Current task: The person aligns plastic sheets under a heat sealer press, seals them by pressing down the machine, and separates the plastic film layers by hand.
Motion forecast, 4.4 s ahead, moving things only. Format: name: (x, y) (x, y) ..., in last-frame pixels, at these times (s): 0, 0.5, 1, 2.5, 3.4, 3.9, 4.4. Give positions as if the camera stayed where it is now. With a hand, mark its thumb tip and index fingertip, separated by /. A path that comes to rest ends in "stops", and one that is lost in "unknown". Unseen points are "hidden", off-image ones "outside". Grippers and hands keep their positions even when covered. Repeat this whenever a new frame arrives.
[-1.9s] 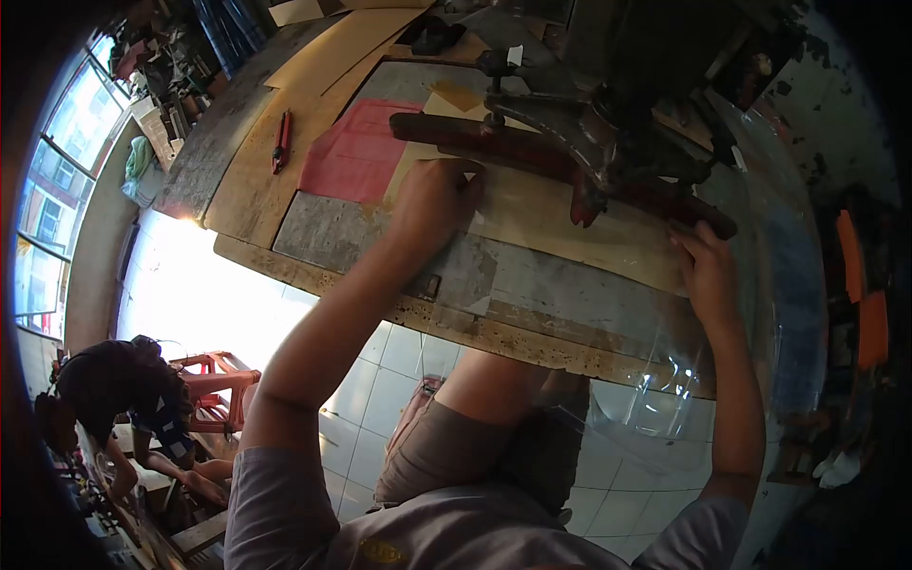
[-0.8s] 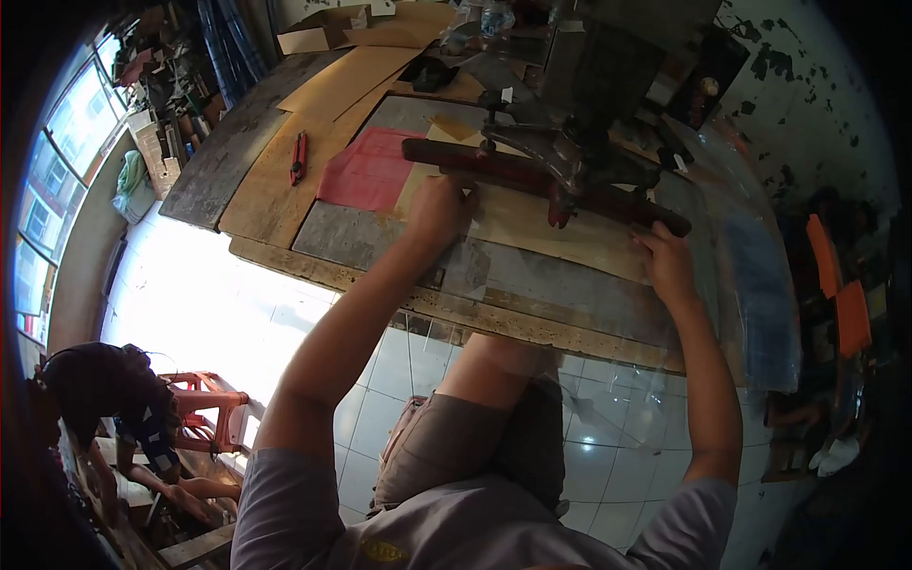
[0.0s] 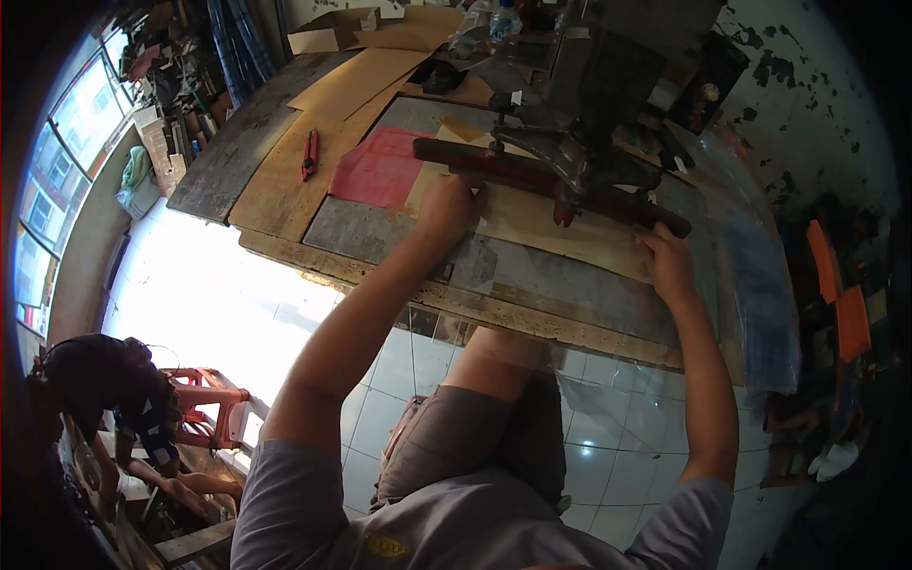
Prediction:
left hand: (484, 193)/(481, 185) (452, 240)/(453, 223) (423, 315)/(411, 284) (428, 322)/(413, 299) (433, 313)/(403, 288) (428, 316)/(403, 294) (433, 318)/(405, 295)
right hand: (643, 243)/(638, 233) (686, 345)/(691, 318) (677, 392)/(697, 366) (664, 373)/(697, 369) (654, 387)/(679, 373) (662, 376)/(690, 369) (664, 374)/(693, 368)

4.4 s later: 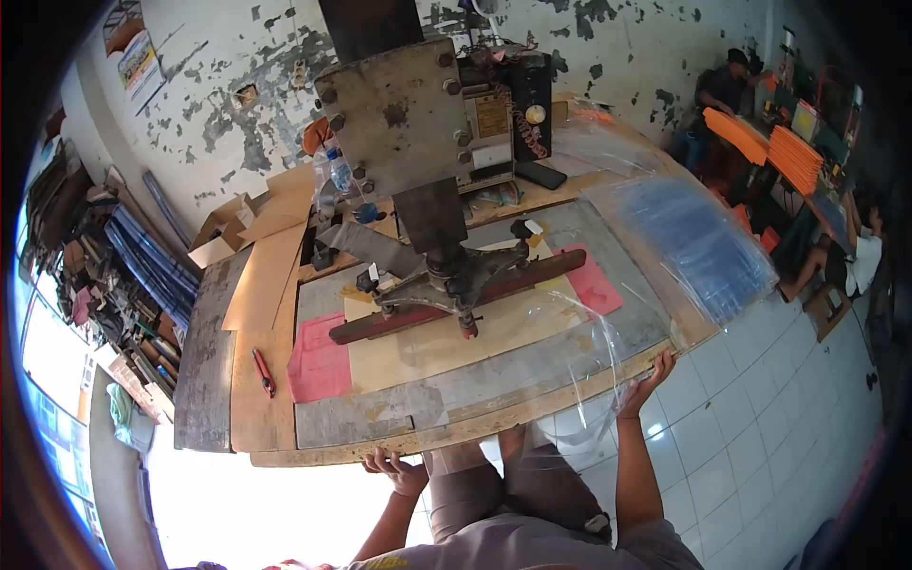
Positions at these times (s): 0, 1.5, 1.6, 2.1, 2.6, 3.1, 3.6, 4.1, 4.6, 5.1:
left hand: (427, 449)/(392, 449) (419, 442)/(390, 443) (418, 443)/(392, 444) (421, 444)/(392, 444) (420, 444)/(392, 444) (431, 444)/(390, 444) (419, 445)/(393, 445) (428, 444)/(392, 444) (410, 459)/(391, 449) (507, 440)/(490, 414)
right hand: (633, 381)/(659, 355) (639, 384)/(656, 354) (638, 383)/(657, 354) (637, 383)/(657, 353) (638, 383)/(658, 353) (636, 382)/(659, 352) (638, 380)/(659, 352) (661, 390)/(654, 361) (630, 405)/(627, 394) (597, 493)/(593, 481)

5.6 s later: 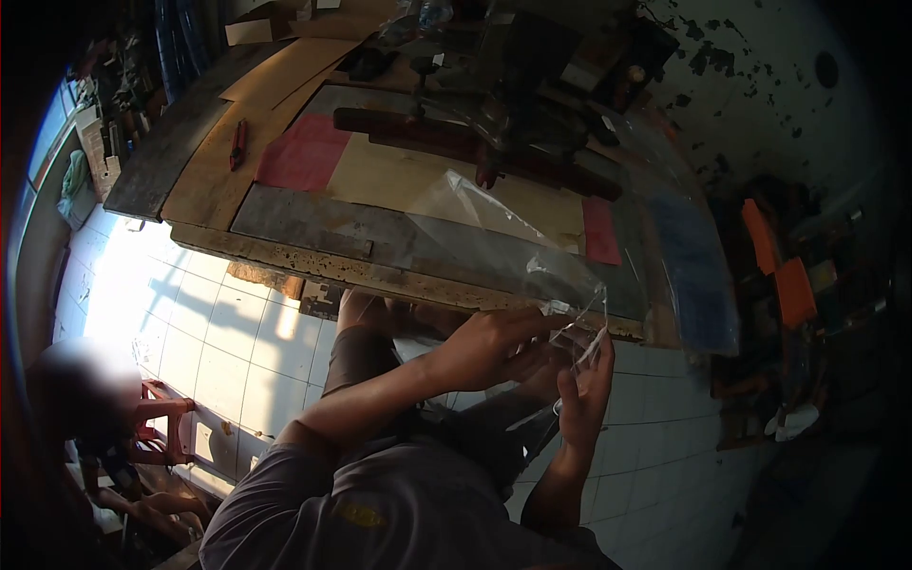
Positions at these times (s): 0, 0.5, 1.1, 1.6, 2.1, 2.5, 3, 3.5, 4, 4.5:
clear plastic sleeve: (516, 285) (513, 289) (488, 280) (483, 280) (482, 282) (470, 292) (463, 294) (471, 290) (469, 300) (420, 346)
left hand: (541, 349)/(570, 317) (545, 389)/(567, 342) (541, 398)/(564, 350) (535, 385)/(551, 330) (509, 321)/(505, 262) (462, 269)/(451, 207) (450, 266)/(435, 211) (385, 216)/(377, 181) (463, 326)/(434, 258) (480, 366)/(471, 349)
right hand: (566, 377)/(595, 323) (558, 372)/(583, 339) (556, 372)/(569, 345) (552, 374)/(563, 347) (552, 370)/(559, 346) (563, 359)/(572, 339) (566, 350)/(572, 333) (586, 351)/(606, 324) (579, 329)/(600, 299) (505, 398)/(517, 323)

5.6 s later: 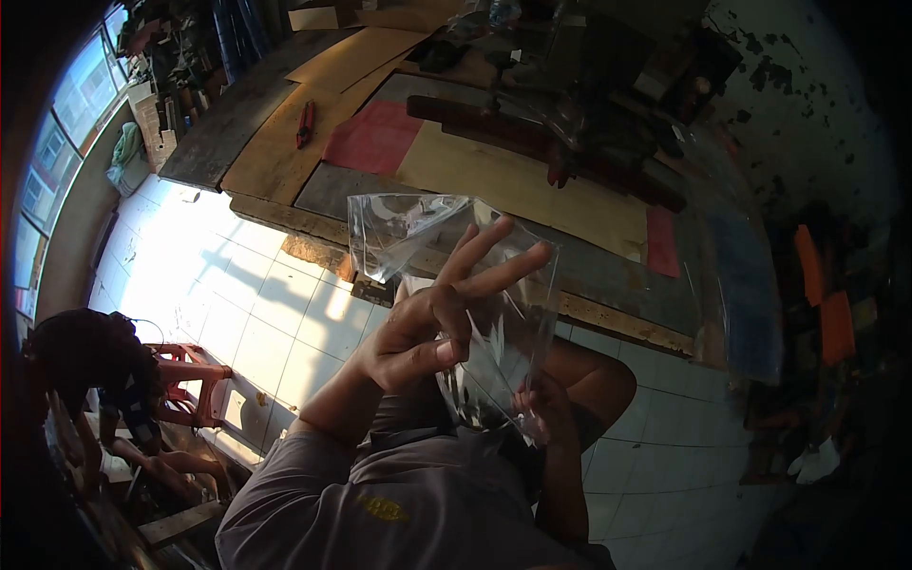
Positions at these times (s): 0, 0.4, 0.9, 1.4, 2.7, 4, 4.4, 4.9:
clear plastic sleeve: (470, 299) (487, 299) (459, 320) (485, 356) (522, 379) (526, 317) (522, 311) (519, 299)
left hand: (453, 347)/(458, 351) (480, 345)/(459, 337) (494, 280)/(487, 264) (538, 341)/(549, 322) (541, 344)/(533, 330) (489, 246)/(473, 235) (463, 232)/(461, 207) (454, 226)/(458, 196)
right hand: (532, 396)/(518, 383) (538, 390)/(532, 384) (528, 435)/(533, 416) (586, 375)/(616, 337) (601, 325)/(603, 323) (638, 274)/(633, 270) (637, 262)/(627, 265) (640, 265)/(631, 268)

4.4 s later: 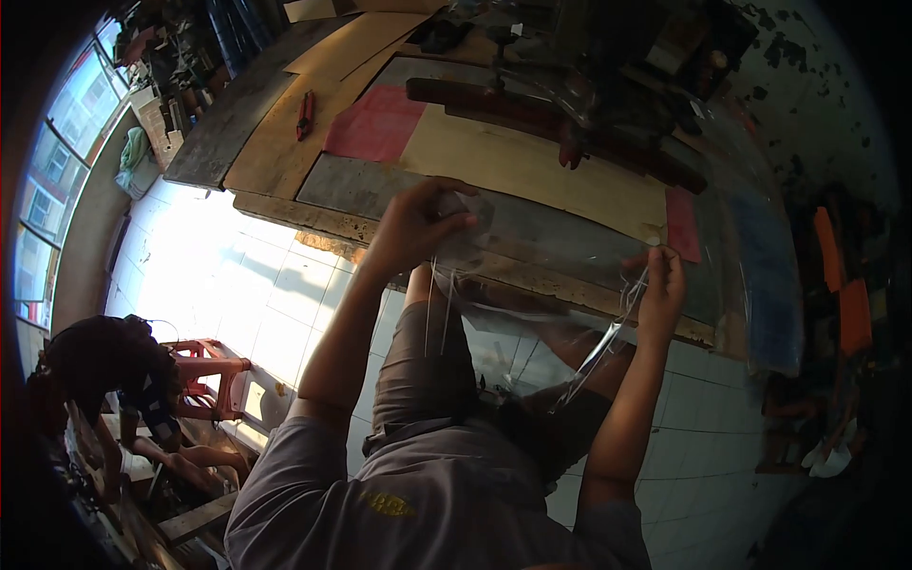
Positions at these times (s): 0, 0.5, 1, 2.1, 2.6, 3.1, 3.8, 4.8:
left hand: (470, 220)/(467, 193) (459, 214)/(463, 182) (452, 208)/(462, 181) (438, 198)/(450, 185) (440, 196)/(453, 186) (437, 194)/(450, 183) (431, 192)/(442, 180) (431, 190)/(441, 180)
right hand: (656, 248)/(646, 251) (659, 251)/(649, 254) (653, 256)/(650, 243) (657, 269)/(648, 268) (649, 268)/(638, 270) (646, 274)/(638, 273) (627, 280)/(628, 255) (632, 280)/(634, 280)

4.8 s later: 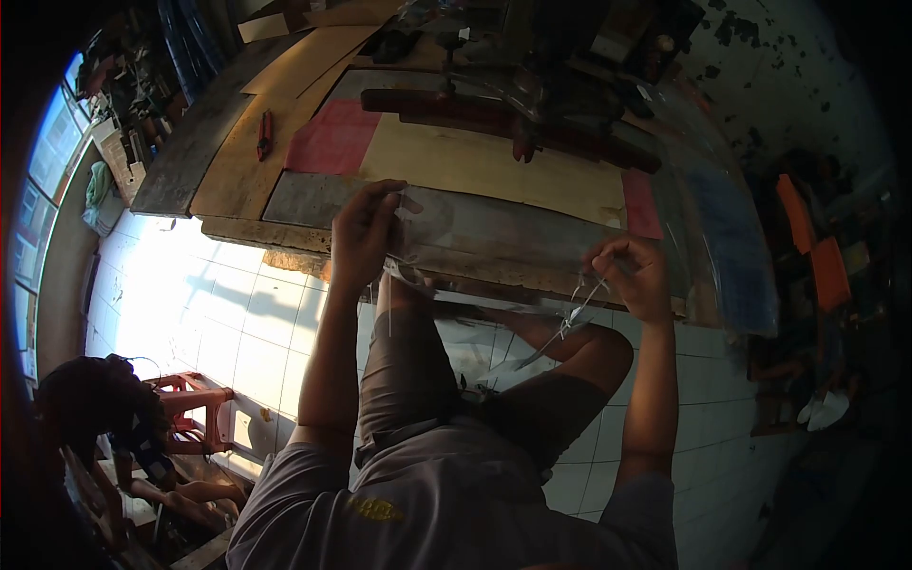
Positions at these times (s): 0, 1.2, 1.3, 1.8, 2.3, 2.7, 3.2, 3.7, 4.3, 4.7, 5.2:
clear plastic sleeve: (492, 285) (492, 288) (493, 288) (487, 290) (491, 292) (499, 294) (502, 299) (504, 306) (533, 307) (538, 308) (540, 288)
left hand: (392, 196)/(401, 185) (394, 198)/(402, 188) (395, 198)/(404, 188) (394, 196)/(402, 187) (396, 197)/(402, 185) (404, 205)/(411, 199) (401, 231)/(404, 223) (395, 228)/(397, 219) (415, 201)/(419, 179) (422, 195)/(428, 180) (418, 177)/(424, 165)
right hand: (595, 261)/(597, 261) (609, 254)/(607, 251) (609, 252)/(606, 249) (603, 259)/(603, 264) (610, 264)/(604, 266) (617, 265)/(609, 262) (603, 297)/(604, 286) (619, 287)/(610, 278) (700, 250)/(683, 250) (704, 248)/(689, 245) (692, 237)/(678, 238)

